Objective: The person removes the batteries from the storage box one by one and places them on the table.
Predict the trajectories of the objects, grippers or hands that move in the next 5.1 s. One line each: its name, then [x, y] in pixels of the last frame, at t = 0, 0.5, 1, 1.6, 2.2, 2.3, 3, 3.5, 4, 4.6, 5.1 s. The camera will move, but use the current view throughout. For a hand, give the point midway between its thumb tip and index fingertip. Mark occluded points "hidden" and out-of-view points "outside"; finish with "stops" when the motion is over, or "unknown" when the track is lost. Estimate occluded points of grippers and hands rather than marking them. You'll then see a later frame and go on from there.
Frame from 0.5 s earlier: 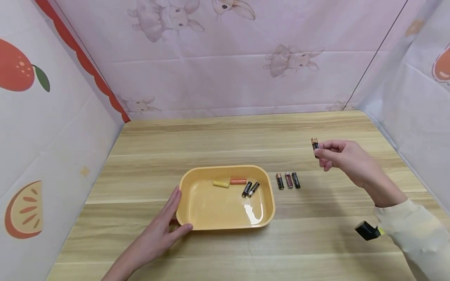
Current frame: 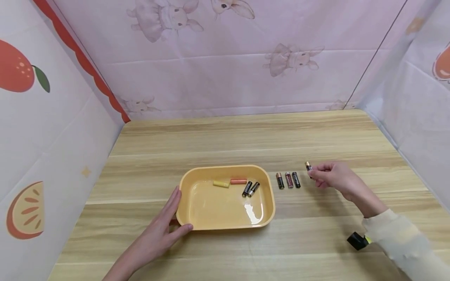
black and gold battery: [309, 169] [305, 180] stops
yellow battery: [221, 184] [221, 184] [221, 184] [221, 184] [221, 184] [221, 184] [221, 184] [221, 184] [221, 184] [218, 191] [217, 169]
right hand: [304, 174] [301, 183] [299, 184] [301, 183] [303, 182] [303, 182] [293, 161] [237, 161] [222, 183] [223, 192] [221, 176]

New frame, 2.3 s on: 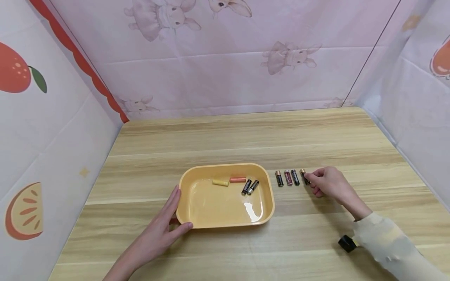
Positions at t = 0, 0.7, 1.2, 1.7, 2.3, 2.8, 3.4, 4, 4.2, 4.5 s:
yellow battery: [220, 183] [220, 183] [220, 183] [220, 183] [218, 190] [216, 168] [267, 133] [320, 136] [326, 143] [329, 151]
right hand: [302, 180] [292, 158] [236, 159] [221, 181] [223, 190] [221, 175] [265, 142] [316, 144] [322, 149] [324, 157]

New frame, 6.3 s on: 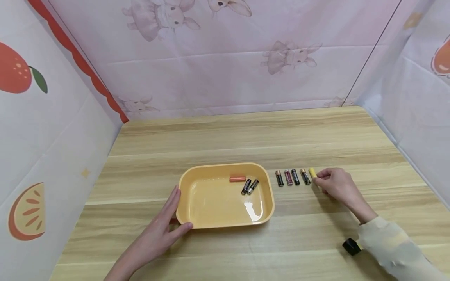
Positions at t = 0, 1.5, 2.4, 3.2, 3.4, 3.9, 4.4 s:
orange battery: [238, 180] [238, 180] [237, 179] [234, 179] [233, 170] [260, 145] [309, 125]
right hand: [311, 180] [252, 163] [234, 182] [235, 184] [236, 176] [260, 152] [307, 134]

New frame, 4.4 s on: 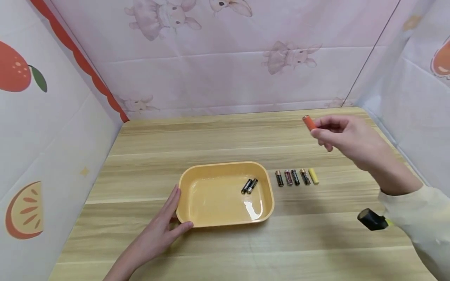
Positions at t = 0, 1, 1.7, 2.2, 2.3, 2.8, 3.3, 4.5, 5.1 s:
orange battery: [310, 124] [350, 138] [332, 163] [325, 171] [324, 172] stops
right hand: [308, 133] [343, 146] [328, 168] [321, 177] [320, 178] [319, 179] [319, 177] [281, 160] [248, 182]

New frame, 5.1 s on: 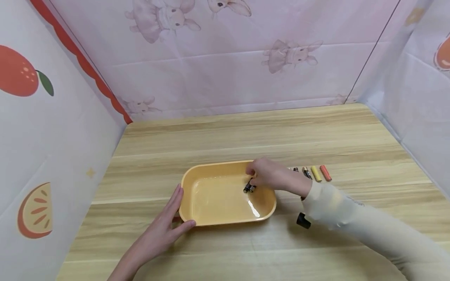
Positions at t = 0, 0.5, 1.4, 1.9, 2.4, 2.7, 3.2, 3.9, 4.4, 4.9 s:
black battery: [248, 186] [245, 188] [238, 172] [265, 141] [300, 127] [317, 127] [338, 138] [344, 155] [339, 166] [336, 170]
right hand: [249, 182] [244, 186] [236, 177] [259, 146] [294, 131] [312, 132] [331, 142] [336, 158] [332, 167] [329, 171]

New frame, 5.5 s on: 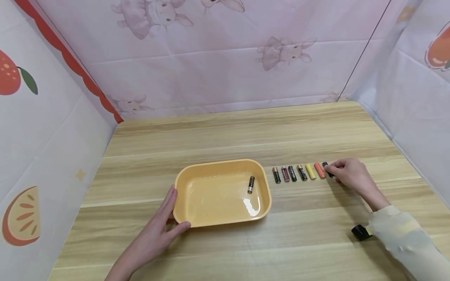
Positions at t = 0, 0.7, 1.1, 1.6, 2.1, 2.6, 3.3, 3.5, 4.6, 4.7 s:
black battery: [251, 184] [251, 184] [251, 184] [251, 184] [251, 184] [244, 186] [229, 177] [229, 171] [274, 133] [280, 132]
right hand: [323, 169] [325, 162] [309, 150] [267, 160] [246, 184] [241, 185] [227, 181] [227, 175] [269, 136] [275, 134]

